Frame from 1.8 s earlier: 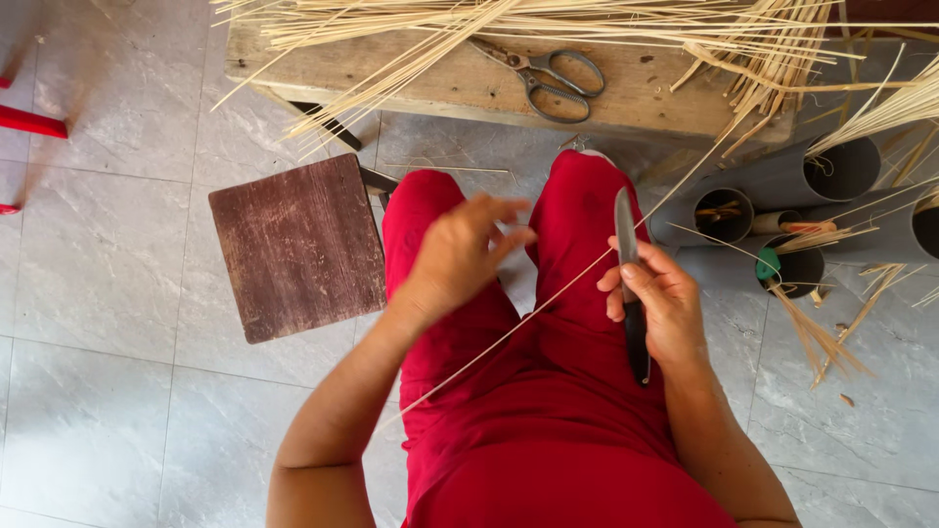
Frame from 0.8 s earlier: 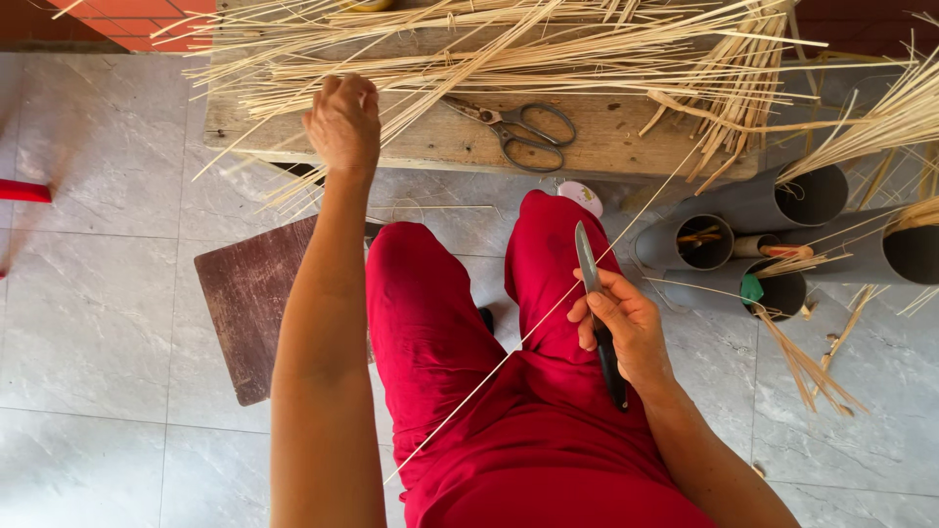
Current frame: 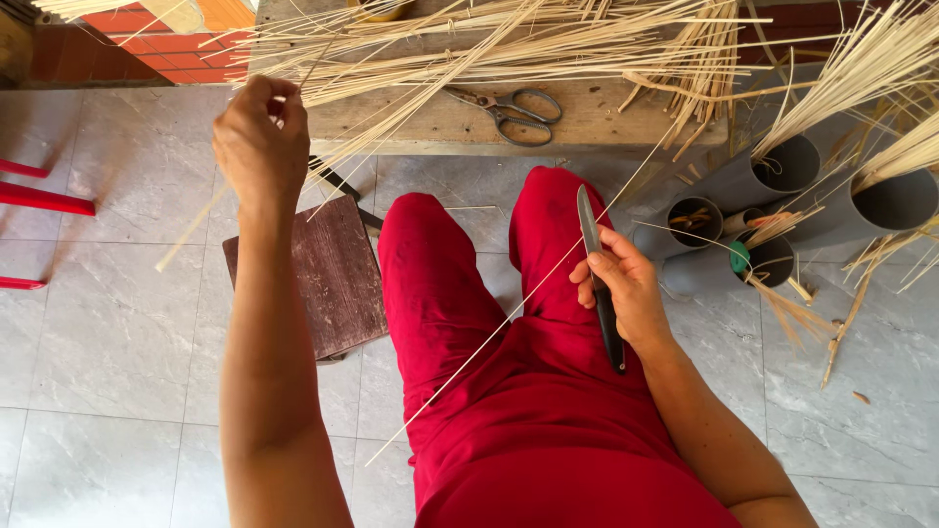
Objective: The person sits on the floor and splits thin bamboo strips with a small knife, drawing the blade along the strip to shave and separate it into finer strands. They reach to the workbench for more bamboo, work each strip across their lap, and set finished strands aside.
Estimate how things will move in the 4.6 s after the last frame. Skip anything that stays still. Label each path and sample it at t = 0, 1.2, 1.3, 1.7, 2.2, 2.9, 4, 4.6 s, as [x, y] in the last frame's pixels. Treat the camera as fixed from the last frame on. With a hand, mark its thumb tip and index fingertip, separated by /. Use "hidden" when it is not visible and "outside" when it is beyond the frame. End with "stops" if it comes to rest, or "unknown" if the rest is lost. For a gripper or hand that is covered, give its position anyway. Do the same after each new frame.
small black-handled knife: [600, 279] [564, 301] [542, 319] [569, 308] [688, 265] [576, 334] [604, 304] [613, 296]
thin bamboo strip: [301, 88] [557, 256] [557, 261] [585, 247] [580, 266] [519, 263] [632, 245] [617, 241]
left hand: [291, 93]/[293, 94] [411, 349]/[416, 337] [434, 349]/[440, 323] [472, 329]/[483, 323] [431, 343]/[439, 335] [454, 328]/[464, 317] [401, 292]/[410, 292] [350, 289]/[327, 261]
right hand: [596, 255]/[585, 228] [552, 290]/[538, 261] [531, 310]/[517, 278] [557, 298]/[543, 273] [684, 243]/[681, 213] [566, 324]/[546, 268] [599, 293]/[580, 245] [608, 286]/[590, 237]

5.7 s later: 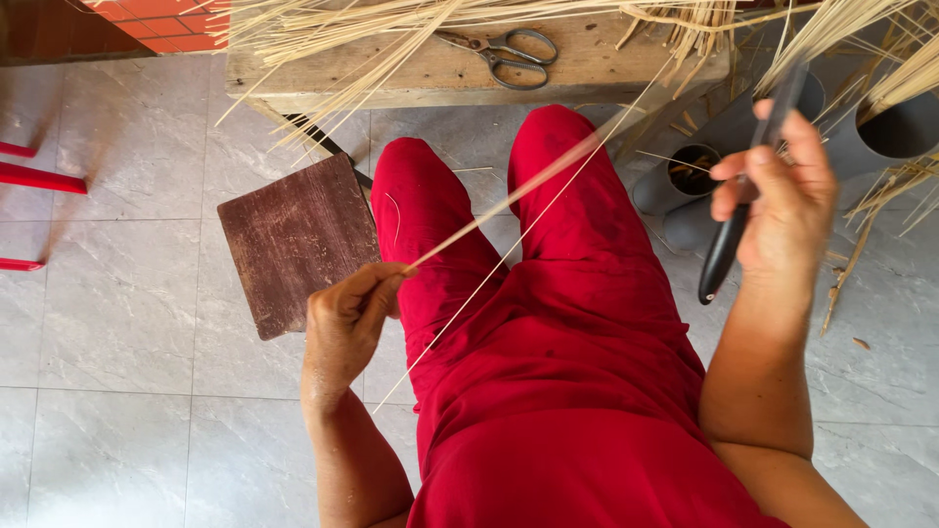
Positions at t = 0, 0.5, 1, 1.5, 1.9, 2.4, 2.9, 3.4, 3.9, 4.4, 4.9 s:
small black-handled knife: [750, 179] [546, 278] [657, 205] [684, 211] [579, 255] [736, 194] [561, 275] [547, 283] [541, 293] [550, 288] [586, 259]
thin bamboo strip: [491, 213] [566, 188] [576, 190] [510, 200] [580, 189] [523, 216] [597, 180] [603, 157] [611, 172] [615, 171] [623, 176]
left hand: [399, 276]/[407, 265] [487, 271]/[495, 262] [445, 275]/[453, 266] [435, 271]/[446, 261] [476, 276]/[487, 271] [412, 286]/[422, 278] [468, 278]/[482, 275] [485, 269]/[487, 263] [486, 276]/[485, 269] [486, 285]/[489, 274] [479, 287]/[481, 278]
right hand: [762, 143]/[766, 109] [531, 266]/[510, 228] [654, 180]/[646, 148] [680, 188]/[669, 150] [564, 238]/[547, 207] [745, 157]/[747, 124] [545, 260]/[524, 222] [533, 272]/[509, 229] [528, 282]/[503, 253] [541, 278]/[515, 247] [579, 249]/[558, 218]

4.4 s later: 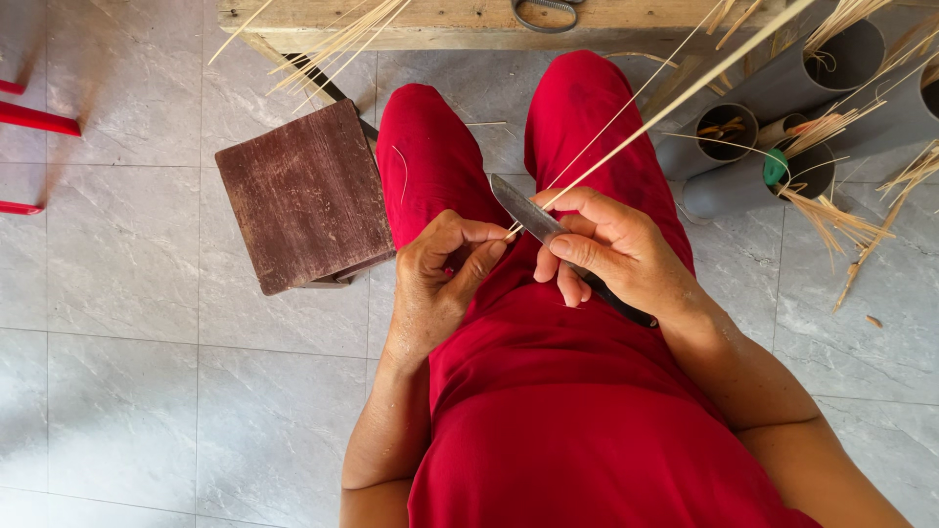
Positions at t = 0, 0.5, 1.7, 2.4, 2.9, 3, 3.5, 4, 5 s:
small black-handled knife: [569, 251] [611, 221] [722, 183] [791, 150] [675, 189] [636, 210] [537, 208] [552, 212] [564, 222]
thin bamboo strip: [653, 122] [661, 129] [566, 126] [438, 162] [175, 118] [213, 130] [555, 154] [561, 144] [564, 143]
left hand: [501, 245]/[504, 233] [493, 247]/[495, 238] [435, 235]/[439, 230] [377, 218]/[379, 211] outside [47, 264]/[27, 249] [441, 190]/[449, 186] [508, 219]/[501, 191] [511, 199]/[519, 187]
right hand: [560, 239]/[534, 205] [604, 209]/[584, 175] [718, 164]/[726, 109] [814, 104]/[820, 77] [679, 162]/[658, 142] [631, 194]/[604, 174] [525, 195]/[502, 152] [538, 196]/[524, 168] [549, 209]/[536, 156]

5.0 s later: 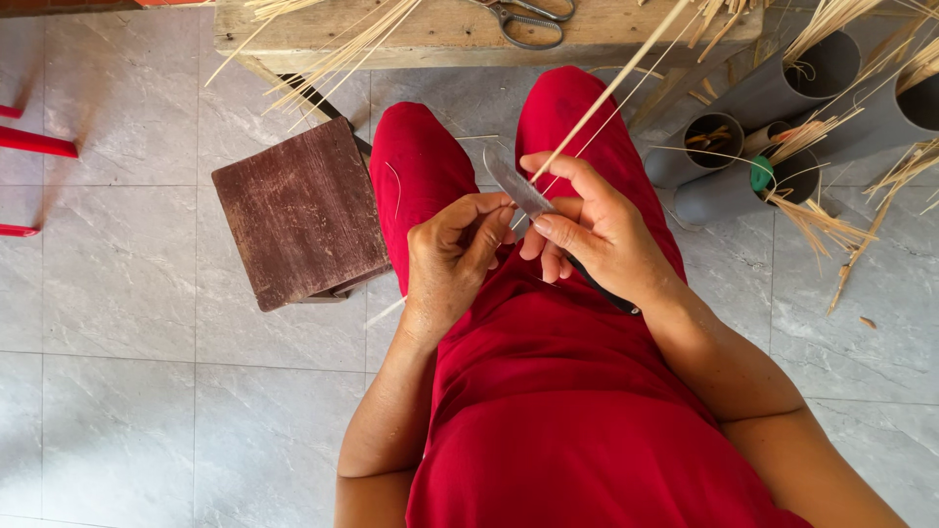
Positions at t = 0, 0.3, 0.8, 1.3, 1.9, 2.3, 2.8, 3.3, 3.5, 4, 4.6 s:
small black-handled knife: [558, 232] [558, 233] [560, 234] [763, 146] [585, 218] [583, 241] [585, 234] [631, 198] [684, 177] [755, 171] [652, 189]
thin bamboo strip: [555, 155] [532, 157] [531, 154] [516, 170] [566, 169] [566, 183] [569, 181] [594, 168] [607, 170] [529, 151] [592, 170]
left hand: [505, 211]/[513, 199] [496, 208]/[501, 197] [492, 211]/[497, 197] [474, 219]/[481, 209] [493, 242]/[501, 232] [484, 241]/[491, 233] [505, 237]/[509, 217] [487, 244]/[494, 238] [475, 250]/[480, 246] [447, 236]/[449, 235] [475, 248]/[479, 248]
right hand: [542, 220]/[528, 169] [538, 225]/[561, 132] [539, 225]/[534, 155] [773, 102]/[834, 35] [571, 206]/[560, 167] [566, 230]/[547, 185] [573, 222]/[553, 181] [621, 182]/[612, 149] [679, 156]/[676, 120] [760, 145]/[766, 96] [647, 169]/[643, 133]

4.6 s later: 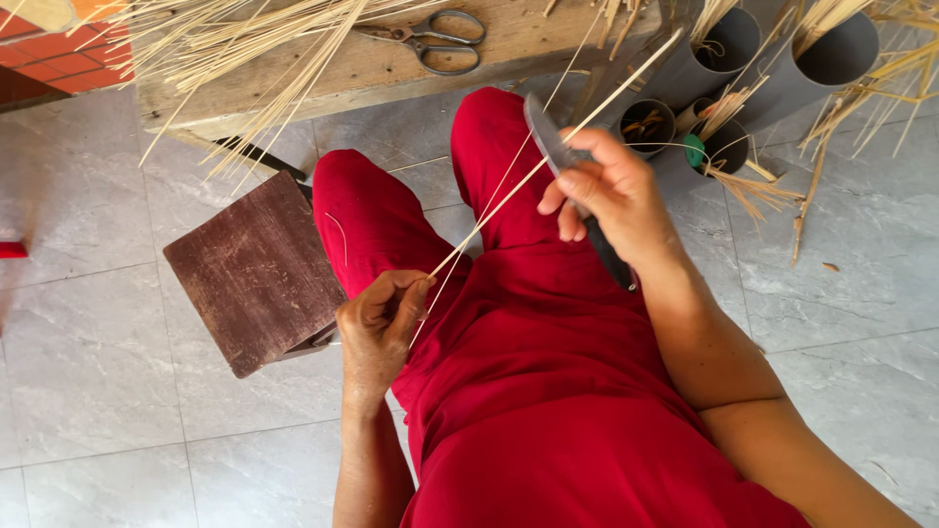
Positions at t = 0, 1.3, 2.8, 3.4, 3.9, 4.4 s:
small black-handled knife: [578, 192] [667, 151] [583, 161] [528, 194] [530, 187] [531, 186]
thin bamboo strip: [521, 183] [501, 225] [482, 207] [473, 202] stops
left hand: [423, 280]/[427, 279] [412, 291]/[415, 287] [482, 246]/[465, 215] [312, 70]/[310, 60] [305, 47]/[300, 44] outside
right hand: [568, 175]/[558, 141] [666, 116]/[657, 88] [572, 140]/[553, 120] [511, 173]/[490, 157] [514, 163]/[493, 153] [514, 158]/[491, 147]

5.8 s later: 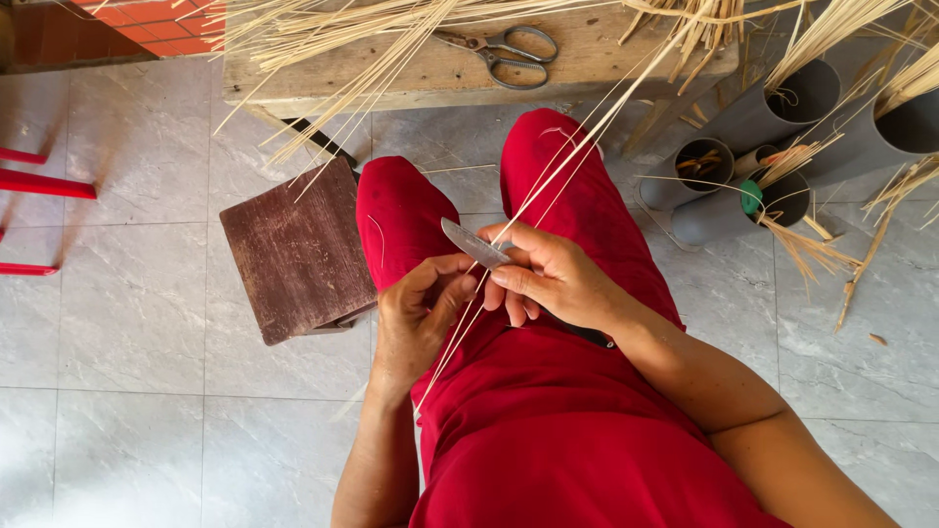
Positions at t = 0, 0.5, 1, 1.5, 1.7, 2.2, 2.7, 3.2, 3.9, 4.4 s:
small black-handled knife: [524, 283] [633, 211] [727, 198] [608, 248] [607, 247] [599, 245] [593, 241] [586, 240] [593, 231] [640, 205]
thin bamboo strip: [528, 202] [557, 203] [507, 209] [509, 212] [524, 205] [506, 212] [486, 222] stops
left hand: [469, 280]/[470, 262] [443, 286]/[446, 276] [435, 278]/[436, 272] [437, 281]/[436, 273] [438, 281]/[435, 270] [422, 277]/[419, 265] [416, 277]/[412, 265] [412, 278]/[408, 267] [413, 275]/[410, 263] [413, 271]/[409, 261]
right hand: [502, 271]/[475, 240] [625, 193]/[608, 158] [731, 177]/[768, 94] [591, 240]/[585, 174] [590, 238]/[593, 156] [580, 230]/[566, 160] [572, 230]/[563, 145] [563, 223]/[542, 155] [574, 207]/[548, 160] [636, 170]/[630, 107]

